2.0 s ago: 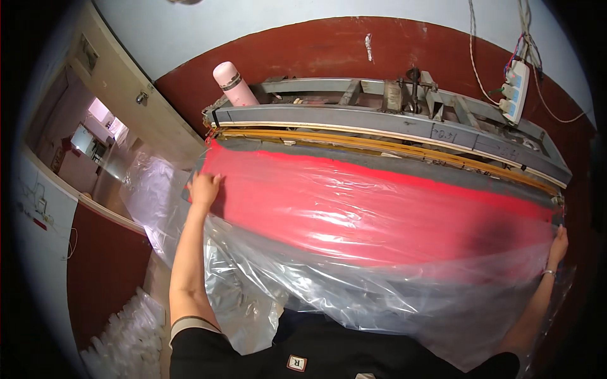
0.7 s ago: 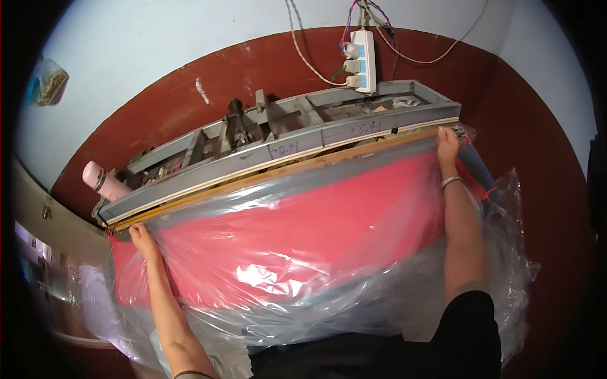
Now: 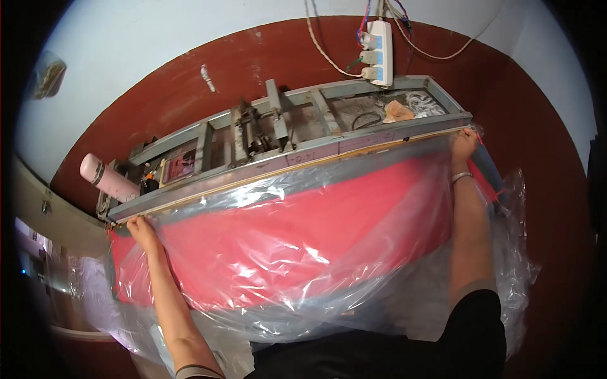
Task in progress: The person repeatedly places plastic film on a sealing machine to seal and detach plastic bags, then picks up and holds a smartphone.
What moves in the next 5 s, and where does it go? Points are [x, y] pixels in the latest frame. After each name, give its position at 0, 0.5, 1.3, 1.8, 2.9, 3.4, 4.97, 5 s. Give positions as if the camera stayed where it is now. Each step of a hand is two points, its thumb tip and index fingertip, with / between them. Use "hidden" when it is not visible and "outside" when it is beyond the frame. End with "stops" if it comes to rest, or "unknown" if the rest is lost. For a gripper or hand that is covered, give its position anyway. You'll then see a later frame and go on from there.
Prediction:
clear plastic film: [313, 265] [258, 292] [298, 287] [307, 267] [310, 265] [351, 293] [294, 286] [294, 286]
left hand: [139, 217]/[137, 216] [124, 253]/[118, 251] [210, 244]/[202, 236] [162, 216]/[164, 219] [179, 225]/[177, 227] [297, 235]/[292, 239] [190, 295]/[184, 291] [173, 276]/[167, 270]
right hand: [461, 128]/[464, 126] [312, 198]/[315, 192] [478, 186]/[479, 190] [463, 154]/[462, 159] [474, 155]/[477, 158] [479, 165]/[479, 154] [485, 169]/[481, 162] [487, 166]/[479, 161]

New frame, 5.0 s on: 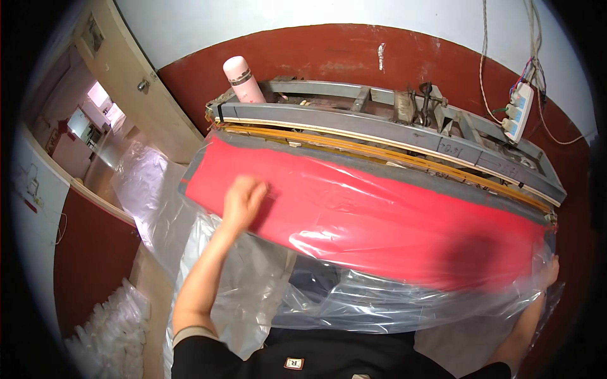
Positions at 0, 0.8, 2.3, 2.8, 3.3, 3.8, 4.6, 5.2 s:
clear plastic film: [370, 265] [377, 263] [389, 300] [369, 278] [363, 263] [365, 271] [406, 275] [408, 255]
left hand: [265, 199]/[262, 191] [213, 155]/[205, 156] [132, 215]/[126, 209] [168, 204]/[175, 200] [220, 180]/[214, 167] [318, 197]/[317, 175] [260, 140]/[259, 143] [256, 130]/[254, 134]
right hand: [550, 254]/[547, 247] [554, 257]/[554, 257] [554, 248]/[552, 251] [555, 249]/[553, 253] [555, 251]/[554, 253] [560, 255]/[557, 255] [562, 232]/[560, 234] [547, 209]/[549, 212]

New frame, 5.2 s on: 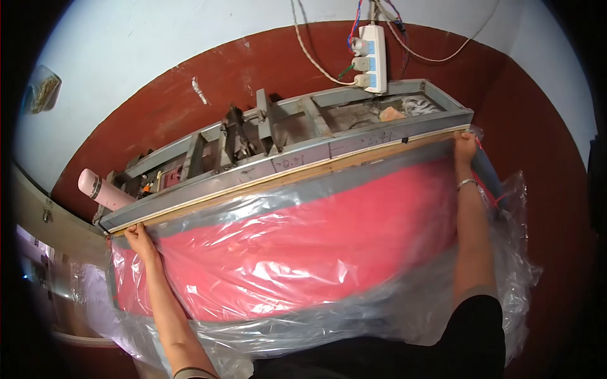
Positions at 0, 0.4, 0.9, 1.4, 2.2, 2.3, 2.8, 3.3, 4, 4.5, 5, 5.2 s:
clear plastic film: [318, 270] [306, 279] [266, 313] [300, 299] [308, 285] [307, 280] [308, 275] [314, 283] [319, 319] [311, 329] [293, 305] [308, 300]
left hand: [137, 223]/[138, 226] [139, 225]/[138, 226] [129, 272]/[122, 268] [235, 294]/[212, 268] [160, 226]/[164, 229] [157, 222]/[161, 225] [158, 218]/[158, 220] [175, 233]/[174, 236] [247, 271]/[238, 270] [242, 267]/[228, 265] [188, 322]/[181, 318] [198, 315]/[188, 305]
right hand: [459, 130]/[462, 131] [465, 125]/[467, 123] [319, 237]/[322, 232] [480, 203]/[486, 208] [473, 156]/[471, 161] [454, 142]/[452, 148] [435, 136]/[437, 138] [468, 156]/[472, 159] [296, 258]/[282, 239] [246, 267]/[241, 270] [462, 160]/[454, 162] [492, 168]/[486, 169]

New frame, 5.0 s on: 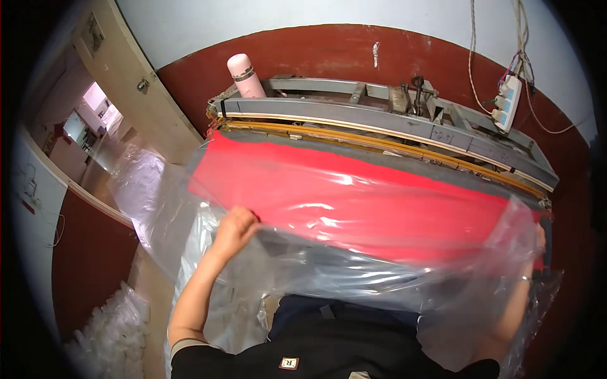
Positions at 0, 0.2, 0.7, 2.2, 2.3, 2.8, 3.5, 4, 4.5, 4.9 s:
clear plastic film: [370, 261] [380, 265] [373, 265] [457, 293] [458, 293] [419, 288] [387, 273] [373, 250] [376, 266] [381, 269]
left hand: [262, 229]/[259, 221] [279, 226]/[276, 213] [238, 242]/[239, 240] [459, 311]/[462, 294] [452, 318]/[459, 305] [389, 278]/[391, 273] [299, 266]/[301, 263] [186, 137]/[187, 123] [292, 191]/[286, 177] [301, 182]/[299, 182]
right hand: [534, 219]/[528, 219] [550, 242]/[546, 241] [549, 228]/[547, 222] [549, 238]/[546, 243] [550, 237]/[546, 243] stops

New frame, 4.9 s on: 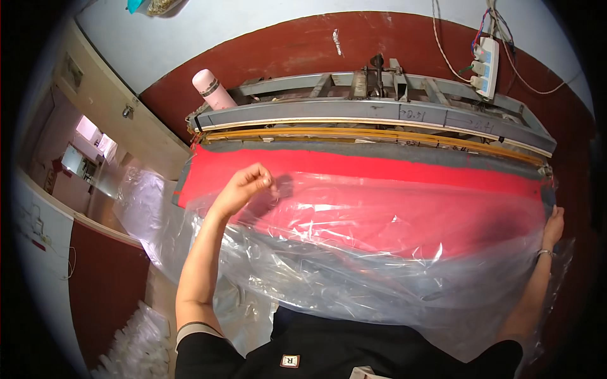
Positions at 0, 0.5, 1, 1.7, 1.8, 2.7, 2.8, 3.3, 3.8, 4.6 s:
clear plastic film: [370, 261] [372, 262] [388, 253] [400, 235] [398, 232] [363, 260] [371, 267] [370, 260] [373, 250] [382, 251]
left hand: [273, 185]/[272, 184] [290, 180]/[285, 171] [260, 147]/[261, 148] [246, 132]/[244, 136] [241, 136]/[238, 138] [238, 200]/[228, 192] [259, 215]/[248, 200] [251, 208]/[249, 194] [259, 172]/[258, 173] [286, 154]/[279, 155]
right hand: [556, 205]/[556, 209] [574, 219]/[570, 217] [572, 200]/[569, 200] [535, 162]/[538, 165] [541, 166]/[542, 168] [483, 194]/[487, 196] [514, 206]/[517, 212] [533, 214]/[534, 221] [533, 216]/[535, 223] [538, 246]/[540, 252]

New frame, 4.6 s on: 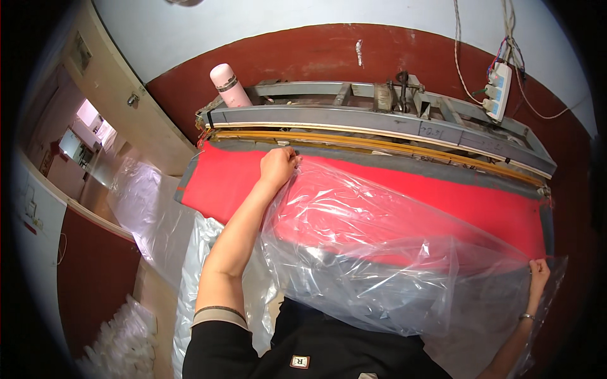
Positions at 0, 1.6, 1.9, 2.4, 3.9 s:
clear plastic film: [389, 261] [402, 240] [394, 239] [391, 253] [384, 251]
left hand: [300, 160]/[292, 159] [266, 134]/[264, 138] [248, 139]/[250, 138] [290, 176]/[289, 173] [201, 175]/[194, 167]
right hand: [534, 261]/[535, 267] [526, 177]/[525, 182] [529, 179]/[527, 181] [540, 257]/[538, 268] [534, 187]/[532, 190]

